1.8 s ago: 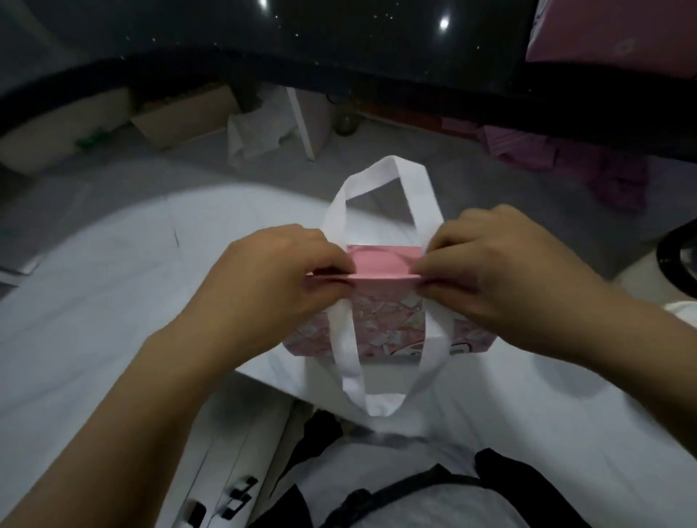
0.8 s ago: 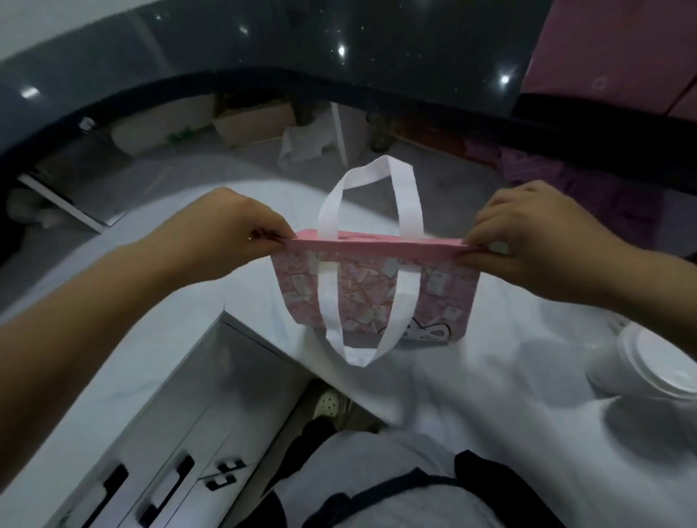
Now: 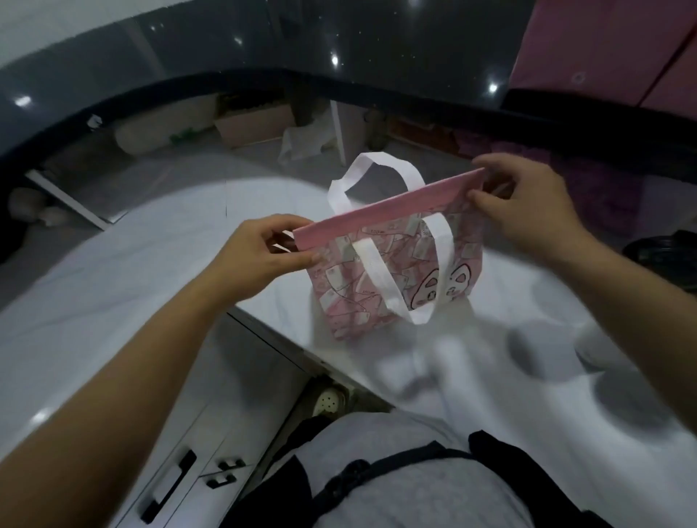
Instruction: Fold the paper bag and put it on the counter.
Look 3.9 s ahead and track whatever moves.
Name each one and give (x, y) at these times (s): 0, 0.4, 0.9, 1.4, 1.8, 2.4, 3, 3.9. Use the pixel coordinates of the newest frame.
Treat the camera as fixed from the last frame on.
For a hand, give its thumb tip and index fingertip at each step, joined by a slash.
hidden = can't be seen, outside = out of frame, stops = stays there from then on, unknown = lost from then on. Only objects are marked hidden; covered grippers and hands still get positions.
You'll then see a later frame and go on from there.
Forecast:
pink patterned bag with white handles: (394, 256) (366, 253) (364, 257) (358, 255) (361, 251) (369, 246) (374, 250) (370, 228)
left hand: (320, 253)/(321, 231) (332, 287)/(331, 265) (341, 335)/(324, 309) (314, 318)/(315, 322) (327, 345)/(317, 326) (329, 340)/(329, 336) (337, 357)/(333, 349) (301, 244)/(309, 223)
right hand: (470, 191)/(470, 159) (430, 320)/(444, 279) (425, 313)/(431, 317) (417, 303)/(424, 319) (418, 323)/(424, 329) (420, 327)/(421, 340) (435, 338)/(444, 339) (453, 244)/(434, 234)

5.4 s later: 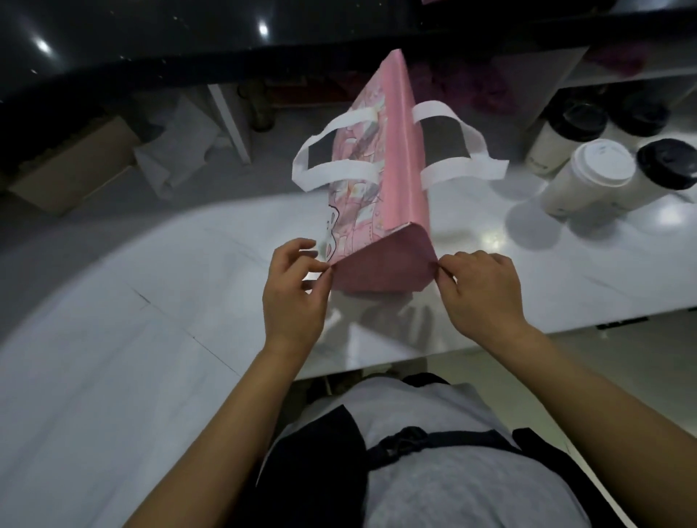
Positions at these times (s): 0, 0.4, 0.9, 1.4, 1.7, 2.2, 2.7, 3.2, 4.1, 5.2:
pink patterned bag with white handles: (381, 191) (384, 194) (382, 190) (380, 201) (394, 204) (398, 205) (385, 189) outside outside outside
left hand: (326, 269)/(325, 271) (333, 280)/(332, 279) (293, 224)/(301, 219) (426, 86)/(424, 79) (398, 62)/(382, 101) (278, 170)/(305, 182) (286, 193)/(314, 189) (112, 33)/(151, 6) outside outside
right hand: (447, 267)/(450, 286) (446, 274)/(451, 291) (439, 261)/(467, 282) (406, 279)/(435, 296) (476, 246)/(464, 262) (494, 236)/(469, 228) (448, 213)/(446, 195) outside outside outside

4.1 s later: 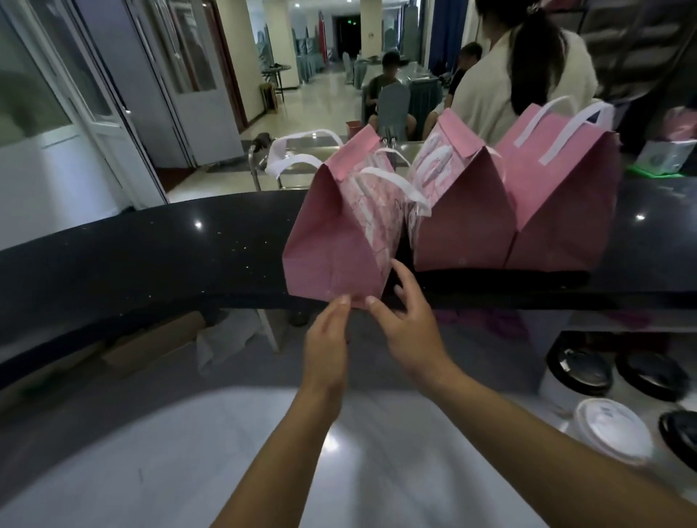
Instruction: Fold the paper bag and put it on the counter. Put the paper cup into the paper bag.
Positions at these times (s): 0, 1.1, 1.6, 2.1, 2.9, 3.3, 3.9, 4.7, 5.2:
pink patterned bag with white handles: (343, 223) (372, 204) (369, 212) stops
pink patterned bag with white handles: hidden hidden hidden hidden hidden hidden hidden outside (458, 484)
left hand: (347, 297)/(363, 287) (347, 238)/(327, 224) (351, 279)/(336, 252) outside unknown
right hand: (366, 296)/(385, 256) (388, 247)/(416, 231) (400, 289)/(413, 256) outside/(273, 527) unknown

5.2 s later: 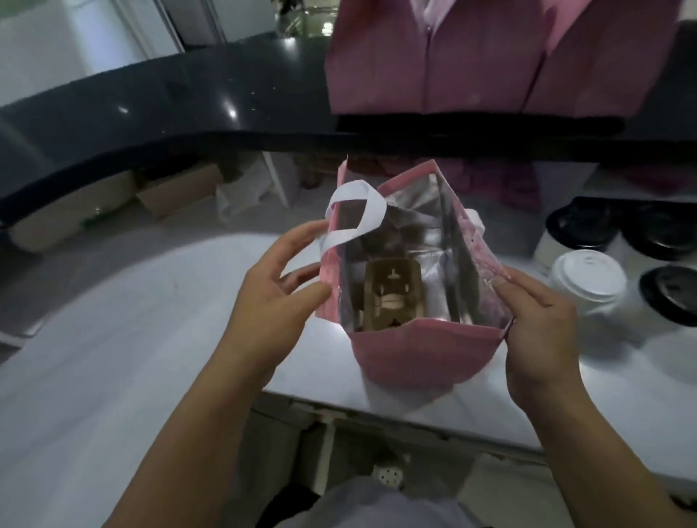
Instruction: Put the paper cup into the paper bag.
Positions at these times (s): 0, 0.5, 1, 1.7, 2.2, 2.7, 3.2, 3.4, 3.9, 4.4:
pink patterned bag with white handles: (414, 283) (435, 277) (431, 271) (432, 274) (424, 291) (419, 283) (418, 276) (424, 275) stops
paper cup with black lid: (572, 234) (572, 234) (561, 234) (545, 170) (422, 211) (395, 249) (401, 262) (410, 263) stops
left hand: (333, 274)/(327, 220) (405, 262)/(396, 205) (385, 213)/(379, 164) (390, 216)/(369, 170) (393, 232)/(394, 186) (356, 208)/(363, 184) (345, 212)/(358, 187) (347, 216)/(363, 189) (351, 215)/(372, 195) (355, 217)/(369, 196)
right hand: (493, 276)/(476, 259) (559, 263)/(567, 245) (542, 237)/(552, 198) (531, 189)/(543, 132) (408, 233)/(395, 163) (393, 260)/(378, 215) (405, 269)/(383, 240) (413, 267)/(391, 233) (416, 265)/(394, 231) (412, 271)/(392, 234)

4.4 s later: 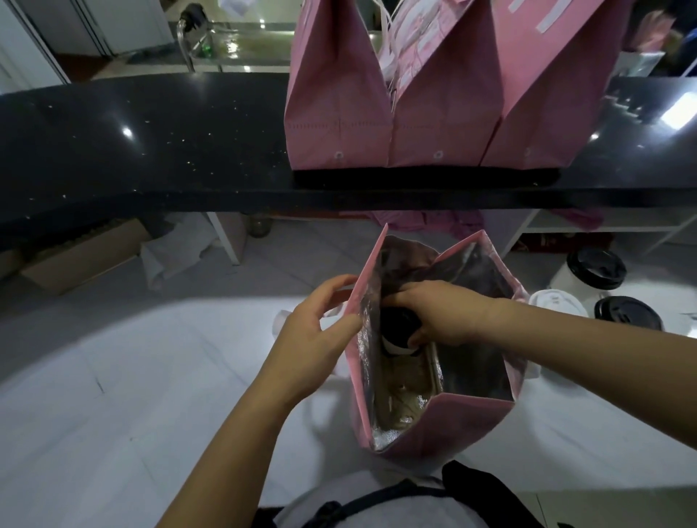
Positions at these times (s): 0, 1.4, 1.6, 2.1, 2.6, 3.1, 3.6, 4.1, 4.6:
pink patterned bag with white handles: (433, 348) (414, 348) (436, 354) (430, 352) (432, 352) (422, 349) (422, 350) (425, 343) (430, 352)
paper cup with white lid: (555, 305) (555, 305) (555, 305) (540, 325) (521, 345) (613, 259) (437, 403) (402, 410) (404, 412)
left hand: (362, 311)/(368, 278) (403, 323)/(377, 262) (407, 336)/(374, 263) (436, 381)/(394, 280) (456, 466)/(469, 405) (443, 497)/(466, 452) (419, 513)/(450, 454) (401, 500)/(430, 456) (403, 519)/(440, 473)
right hand: (407, 339)/(377, 298) (503, 263)/(495, 235) (517, 327)/(513, 265) (540, 338)/(529, 281) (512, 368)/(502, 311) (581, 288)/(599, 203) (440, 407)/(386, 345) (414, 415)/(380, 373) (414, 427)/(378, 367)

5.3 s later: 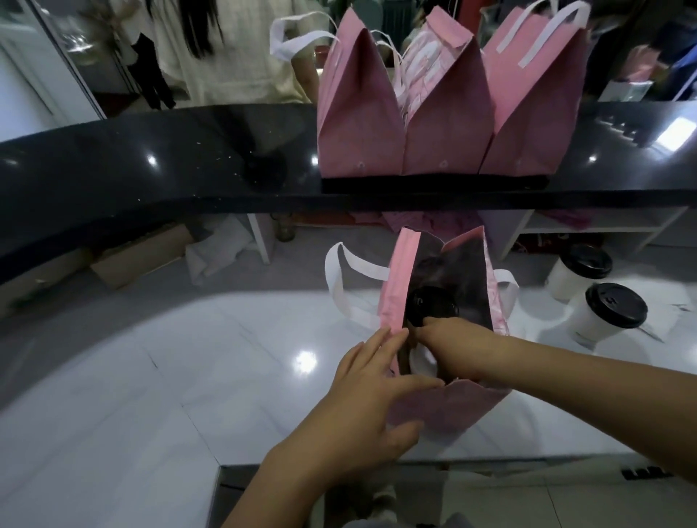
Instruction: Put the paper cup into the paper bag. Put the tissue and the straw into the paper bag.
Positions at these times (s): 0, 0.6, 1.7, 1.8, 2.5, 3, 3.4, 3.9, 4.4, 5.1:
paper cup with white lid: (423, 359) (466, 349) hidden hidden hidden hidden hidden hidden hidden hidden
white tissue: hidden hidden outside outside (694, 310) outside outside outside outside outside
left hand: (426, 418)/(452, 372) (511, 345)/(496, 259) outside outside (657, 309)/(635, 295) outside outside outside outside outside
right hand: (431, 370)/(404, 340) (516, 324)/(533, 273) outside outside outside outside outside outside outside outside

